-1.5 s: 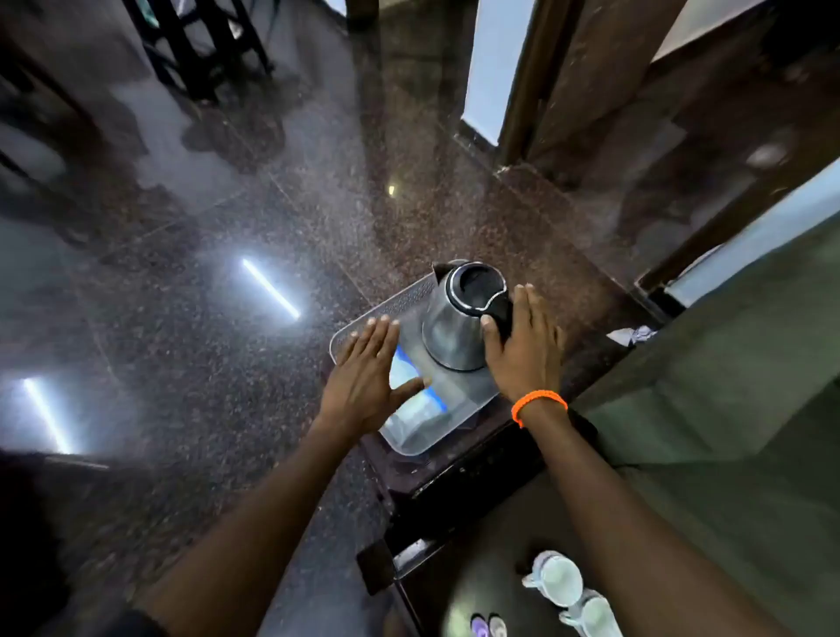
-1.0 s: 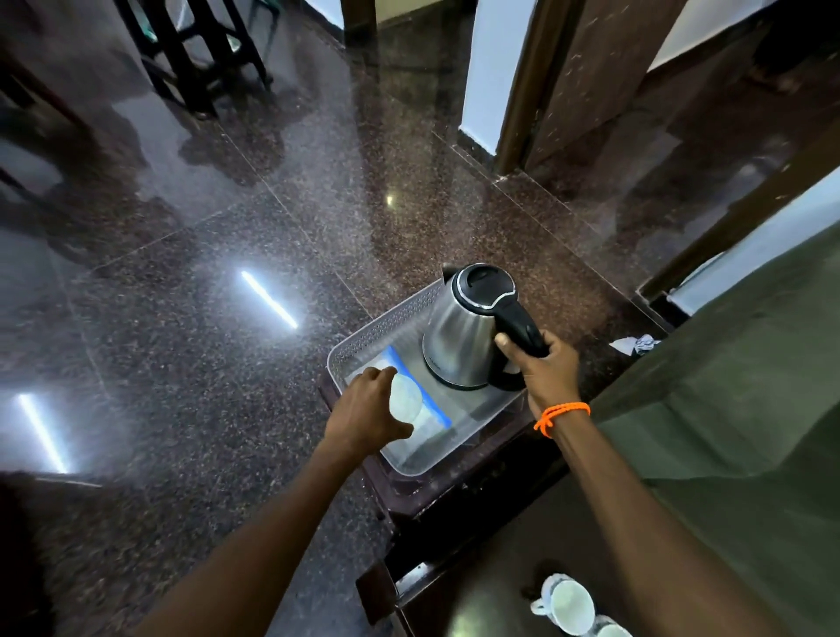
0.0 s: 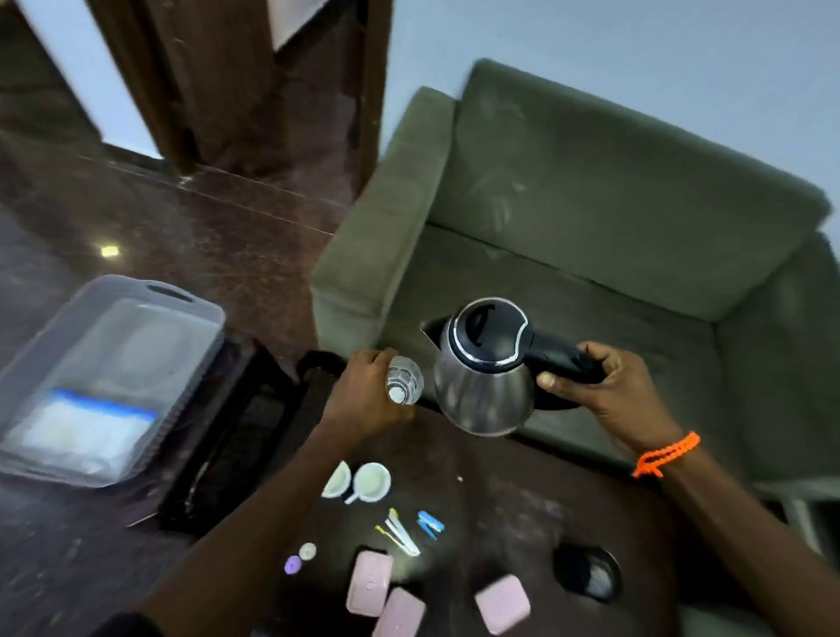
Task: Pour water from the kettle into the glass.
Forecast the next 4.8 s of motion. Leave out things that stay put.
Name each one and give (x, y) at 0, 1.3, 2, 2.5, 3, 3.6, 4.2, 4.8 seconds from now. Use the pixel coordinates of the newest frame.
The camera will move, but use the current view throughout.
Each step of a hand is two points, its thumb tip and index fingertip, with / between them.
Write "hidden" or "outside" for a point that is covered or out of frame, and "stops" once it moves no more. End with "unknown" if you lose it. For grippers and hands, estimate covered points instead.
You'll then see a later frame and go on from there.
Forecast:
steel electric kettle: (488, 368) (557, 472) (594, 468) (592, 474) (593, 474) (566, 480) (502, 425) (190, 309)
clear drinking glass: (403, 381) (473, 456) (470, 460) (469, 459) (465, 459) (464, 459) (457, 456) (457, 456)
left hand: (414, 413)/(397, 358) (477, 485)/(473, 432) (475, 489)/(472, 435) (480, 491)/(468, 427) (473, 494)/(458, 431) (472, 489)/(453, 428) (397, 420)/(397, 407) (133, 386)/(138, 372)
right hand: (542, 384)/(557, 375) (559, 473)/(578, 467) (603, 477)/(620, 465) (603, 483)/(617, 471) (600, 484)/(613, 470) (592, 493)/(592, 473) (558, 444)/(554, 415) (223, 308)/(227, 289)

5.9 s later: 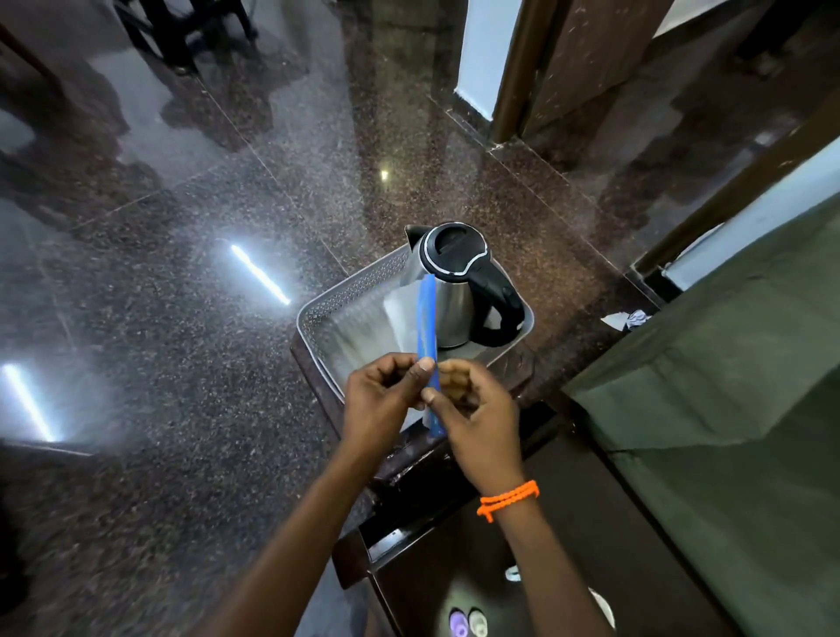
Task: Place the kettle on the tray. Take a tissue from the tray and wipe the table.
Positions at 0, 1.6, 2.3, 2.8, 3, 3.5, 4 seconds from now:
clear zip bag with blue seal: (417, 339) outside outside outside outside outside outside
folded white tissue: (403, 319) outside outside outside outside outside outside
left hand: (427, 365)/(433, 369) outside outside outside outside outside (572, 622)/outside
right hand: (425, 390)/(436, 374) outside outside outside outside outside outside

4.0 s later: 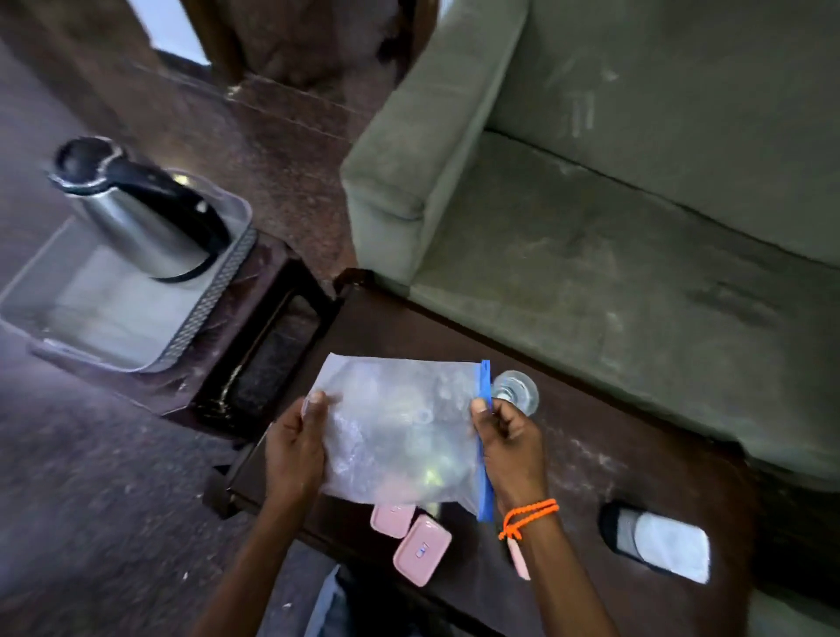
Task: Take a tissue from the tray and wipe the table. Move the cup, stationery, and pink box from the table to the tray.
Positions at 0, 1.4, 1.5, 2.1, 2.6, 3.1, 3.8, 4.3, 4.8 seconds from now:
clear zip bag with blue seal: (404, 433) (219, 363) (214, 338) (125, 326) (140, 311) (145, 312) (109, 321) stops
small white cup: (359, 395) (359, 395) (359, 395) (359, 395) (359, 395) (359, 395) (368, 396) (165, 291) (100, 255)
small white cup: (403, 403) (403, 403) (403, 403) (403, 403) (403, 403) (403, 403) (394, 410) (227, 293) (163, 286)
left hand: (316, 392)/(340, 404) (108, 366)/(89, 320) (113, 368)/(97, 334) outside/(28, 296) (95, 333)/(98, 324) (130, 321)/(114, 315) (363, 416)/(370, 375) (168, 315)/(161, 270) (109, 273)/(94, 242)
right hand: (475, 401)/(470, 419) (203, 346)/(183, 295) (214, 331)/(185, 304) (124, 328)/(113, 331) (134, 345)/(121, 345) (150, 312)/(144, 303) (393, 427)/(396, 389) (232, 323)/(217, 271) (181, 290)/(155, 265)

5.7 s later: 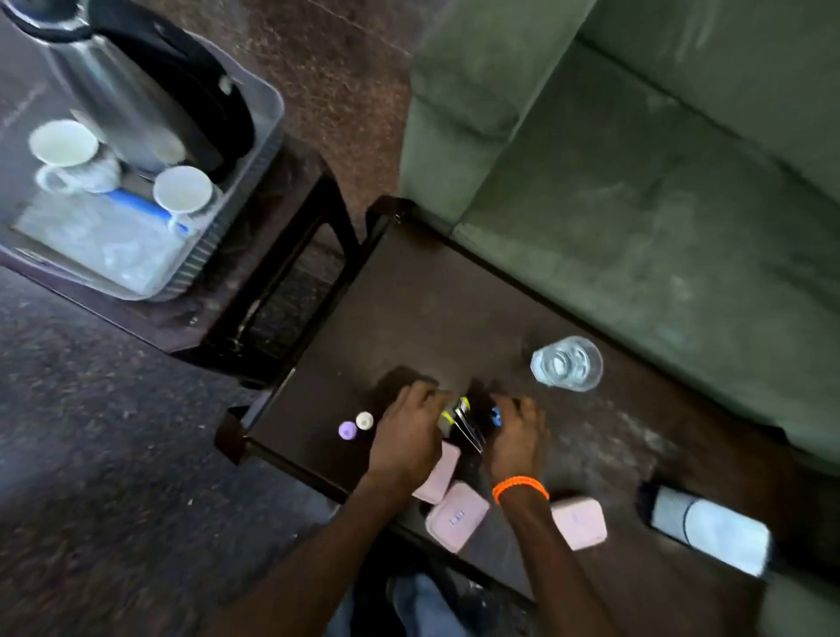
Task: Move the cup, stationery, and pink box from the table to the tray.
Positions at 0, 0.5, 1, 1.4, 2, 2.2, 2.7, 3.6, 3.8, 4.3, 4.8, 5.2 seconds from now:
bunch of white pens with yellow tips: (465, 424) (477, 428) (467, 401) (248, 260) (75, 191) (87, 194) (106, 201) (122, 209) stops
small blue clips: (496, 415) (514, 426) (507, 413) (322, 270) (75, 171) (77, 174) (106, 183) (149, 197) stops
small pink box: (438, 473) (438, 473) (438, 473) (438, 473) hidden hidden hidden (439, 471) (435, 474) (269, 296) (105, 238) (107, 248)
small pink box: (457, 516) (457, 516) (457, 516) (457, 516) hidden hidden hidden (451, 510) (446, 516) (311, 321) (130, 254) (132, 261)
left hand: (432, 432)/(452, 396) (458, 425)/(472, 411) (452, 409)/(458, 387) (254, 289)/(240, 271) (92, 199)/(70, 212) (81, 202)/(79, 204) (124, 226)/(94, 205) (430, 495)/(449, 437) (425, 479)/(444, 441) (248, 332)/(273, 257) (52, 270)/(113, 198) (86, 245)/(128, 194)
right hand: (496, 436)/(494, 401) (515, 445)/(503, 404) (506, 434)/(502, 396) (319, 294)/(323, 259) (95, 171)/(93, 155) (95, 156)/(96, 162) (112, 178)/(129, 189) (433, 536)/(469, 462) (436, 551)/(465, 475) (296, 365)/(322, 290) (103, 286)/(134, 231) (133, 262)/(145, 239)

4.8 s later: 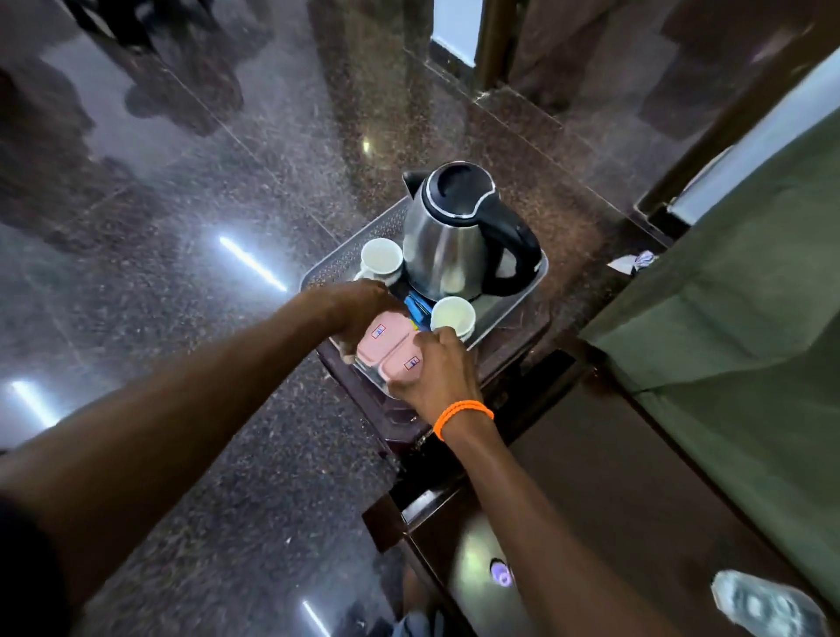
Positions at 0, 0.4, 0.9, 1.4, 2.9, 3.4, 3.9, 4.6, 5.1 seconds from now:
small pink box: outside outside outside outside (347, 290) (356, 299) (352, 307) stops
tiny purple bottle: (500, 573) (500, 573) (500, 573) (500, 573) (500, 573) (500, 573) (500, 573) (504, 568) (400, 351)
tiny cream bottle: (520, 570) (520, 570) (520, 570) (520, 570) (520, 570) (520, 570) (520, 570) (521, 562) (435, 351)
left hand: (354, 360)/(402, 311) (370, 339)/(406, 305) (392, 331)/(422, 284) outside (331, 281)/(336, 277) (335, 297)/(332, 294) (515, 526)/(523, 508) (509, 571)/(506, 575) (405, 356)/(401, 331)
right hand: (387, 387)/(415, 345) (404, 368)/(415, 351) (446, 389)/(462, 371) outside (325, 317)/(354, 286) (346, 314)/(355, 294) (547, 551)/(555, 523) (532, 581)/(525, 558) (432, 364)/(437, 350)

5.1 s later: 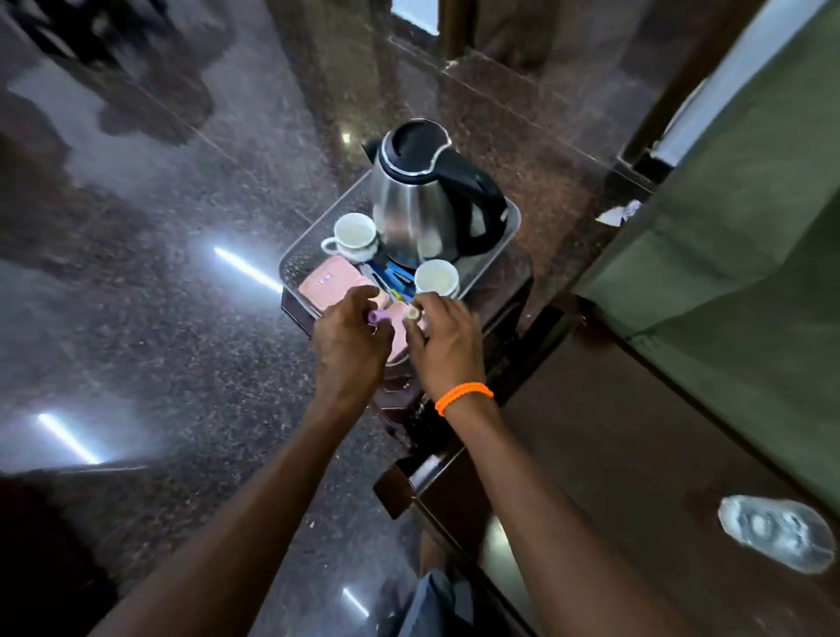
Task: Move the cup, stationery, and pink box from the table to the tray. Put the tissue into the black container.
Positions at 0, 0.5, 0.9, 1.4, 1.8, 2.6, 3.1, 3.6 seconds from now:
tiny purple bottle: (378, 317) (387, 331) (410, 344) hidden hidden hidden hidden hidden
tiny cream bottle: (412, 313) (412, 321) (433, 330) hidden hidden hidden hidden hidden
left hand: (384, 321)/(377, 298) (398, 334)/(382, 301) (556, 439)/(563, 402) outside outside outside outside outside
right hand: (410, 326)/(415, 312) (414, 331)/(415, 301) (590, 448)/(594, 418) outside outside outside outside outside

